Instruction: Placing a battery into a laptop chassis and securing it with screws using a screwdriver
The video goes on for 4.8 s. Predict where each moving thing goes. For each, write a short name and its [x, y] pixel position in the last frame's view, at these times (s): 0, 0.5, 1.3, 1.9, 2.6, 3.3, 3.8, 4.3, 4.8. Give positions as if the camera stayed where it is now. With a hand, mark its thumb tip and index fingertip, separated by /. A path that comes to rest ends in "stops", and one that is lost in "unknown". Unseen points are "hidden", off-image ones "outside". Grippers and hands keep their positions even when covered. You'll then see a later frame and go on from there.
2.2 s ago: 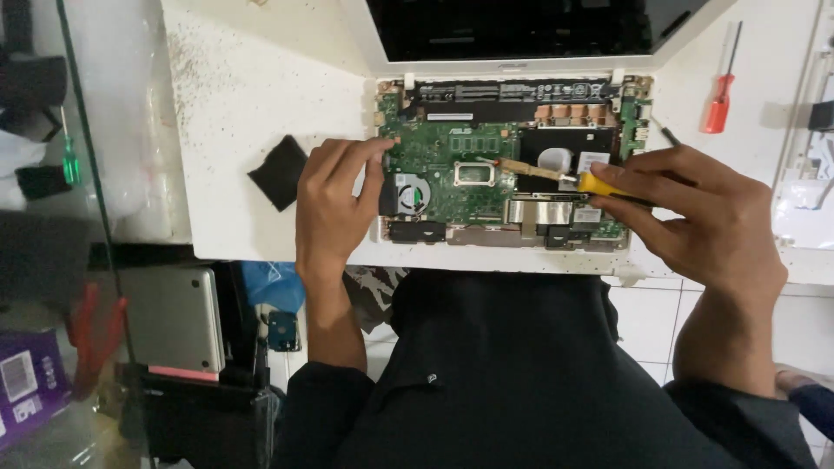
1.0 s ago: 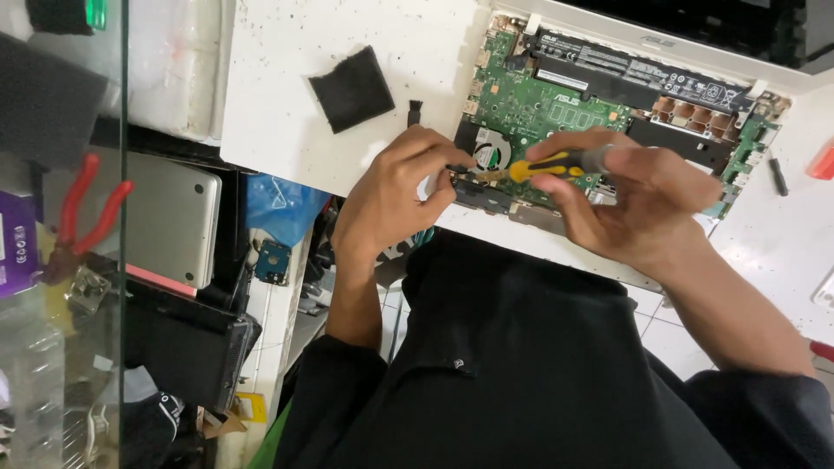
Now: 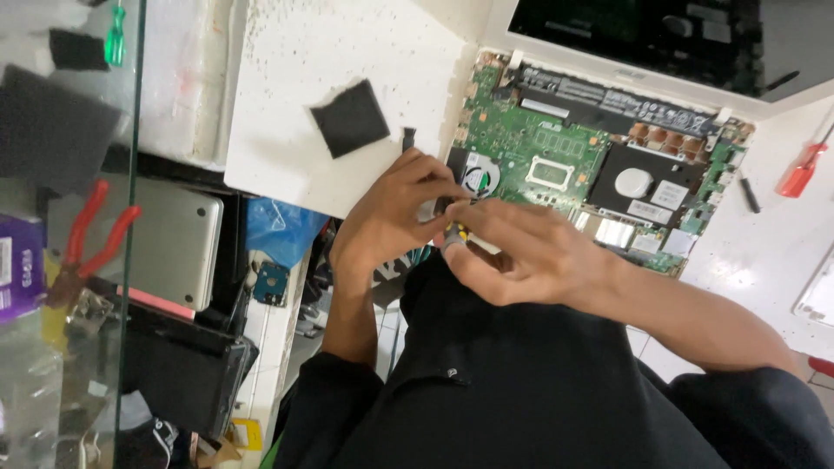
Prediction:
left hand: [459, 209]/[469, 198] [462, 201]/[467, 197] [454, 201]/[458, 188] [452, 201]/[462, 191] [453, 209]/[452, 191] [453, 202]/[456, 196] [446, 207]/[448, 201] [450, 211]/[463, 197] [447, 206]/[462, 200]
right hand: [463, 249]/[454, 256] [447, 258]/[452, 248] [496, 218]/[502, 277] [462, 230]/[444, 215] [487, 208]/[484, 223] [465, 253]/[455, 237] [470, 248]/[478, 246] [459, 251]/[469, 252] [471, 241]/[474, 243]

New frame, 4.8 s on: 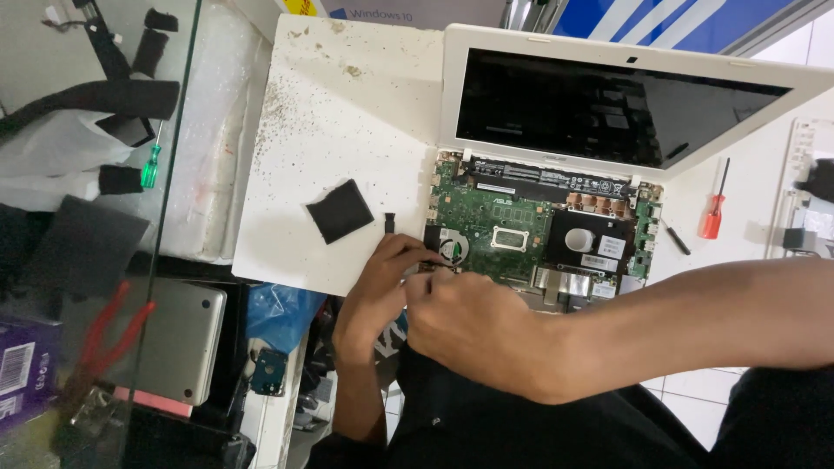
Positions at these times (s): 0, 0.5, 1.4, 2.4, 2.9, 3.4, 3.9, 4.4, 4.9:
left hand: [426, 273]/[439, 267] [439, 266]/[442, 271] [452, 283]/[438, 282] [430, 282]/[433, 282] [439, 280]/[447, 273] [438, 273]/[444, 270] [439, 266]/[442, 272] [431, 268]/[439, 270] [434, 271]/[441, 274]
right hand: [445, 297]/[448, 299] [448, 291]/[462, 299] [436, 304]/[448, 317] [436, 300]/[441, 315] [466, 314]/[482, 335] [456, 280]/[473, 294] [472, 267]/[472, 281] [461, 268]/[480, 293] [480, 259]/[490, 296]

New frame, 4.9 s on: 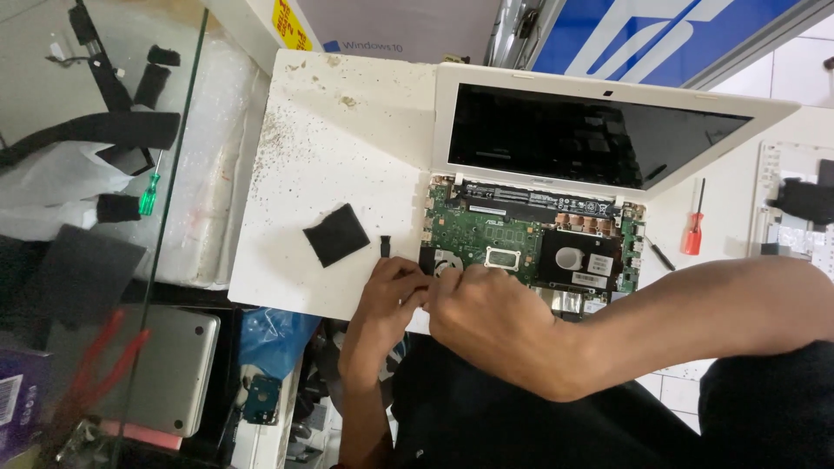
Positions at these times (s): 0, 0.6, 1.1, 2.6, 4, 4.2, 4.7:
yellow and black screwdriver: hidden hidden [497, 284] [477, 286] hidden hidden hidden
left hand: [430, 290]/[436, 293] [441, 290]/[444, 286] [442, 286]/[442, 282] [432, 279]/[435, 270] [424, 264]/[434, 281] [421, 264]/[434, 287] [433, 283]/[441, 282]
right hand: [474, 278]/[485, 313] [492, 296]/[485, 301] [511, 302]/[517, 295] [505, 291]/[497, 285] [443, 300]/[456, 305] [425, 324]/[435, 325] [429, 335]/[428, 324]

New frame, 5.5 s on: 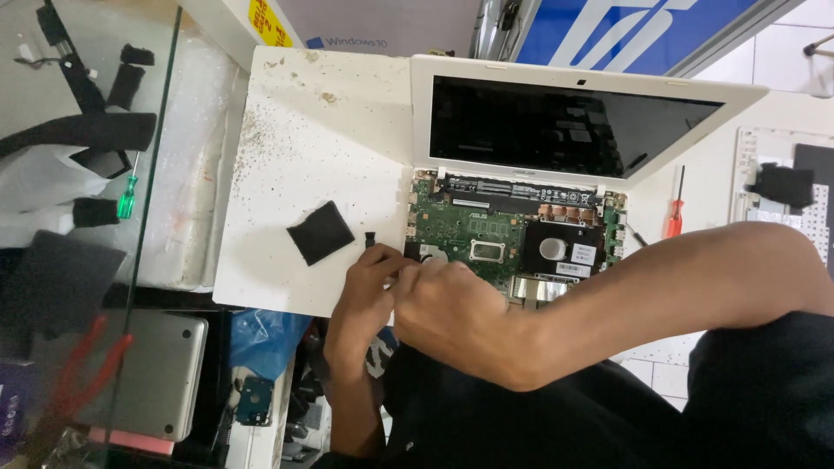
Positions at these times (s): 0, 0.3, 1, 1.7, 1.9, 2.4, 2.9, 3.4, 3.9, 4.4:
yellow and black screwdriver: hidden hidden hidden [462, 278] [503, 270] [533, 264] [536, 264] [537, 241] [479, 232] [477, 230]
left hand: [410, 278]/[421, 277] [413, 280]/[422, 277] [406, 257]/[413, 280] [420, 271]/[426, 269] [435, 293]/[430, 275] [443, 270]/[431, 257] [444, 270]/[440, 254] [440, 272]/[438, 257] [445, 275]/[445, 269] [445, 274]/[444, 267]
right hand: [435, 286]/[457, 311] [428, 328]/[414, 319] [422, 297]/[414, 293] [487, 284]/[480, 282] [517, 289]/[506, 270] [556, 288]/[553, 259] [558, 290]/[561, 265] [543, 245]/[587, 204] [488, 229]/[522, 200] [485, 225]/[517, 193]

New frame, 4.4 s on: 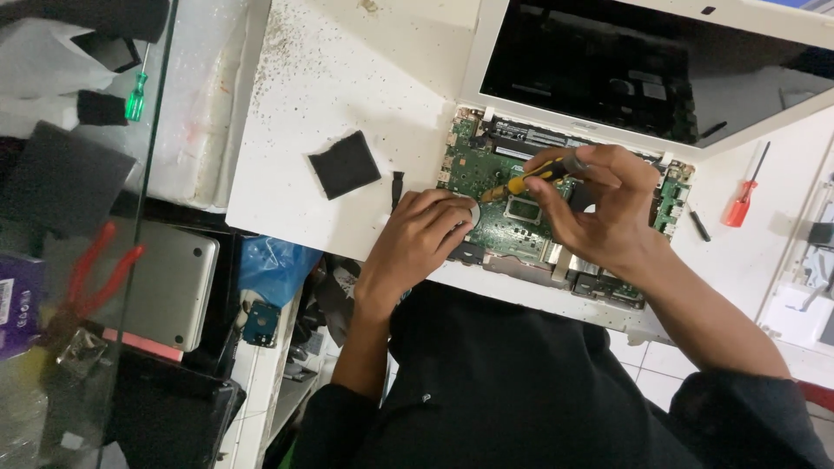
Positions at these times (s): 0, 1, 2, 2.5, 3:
yellow and black screwdriver: [526, 181] [525, 181] [496, 205] hidden hidden
right hand: [535, 176]/[587, 141] [527, 186]/[566, 159] [488, 216]/[490, 209] [504, 217]/[502, 228] [501, 219]/[516, 240]

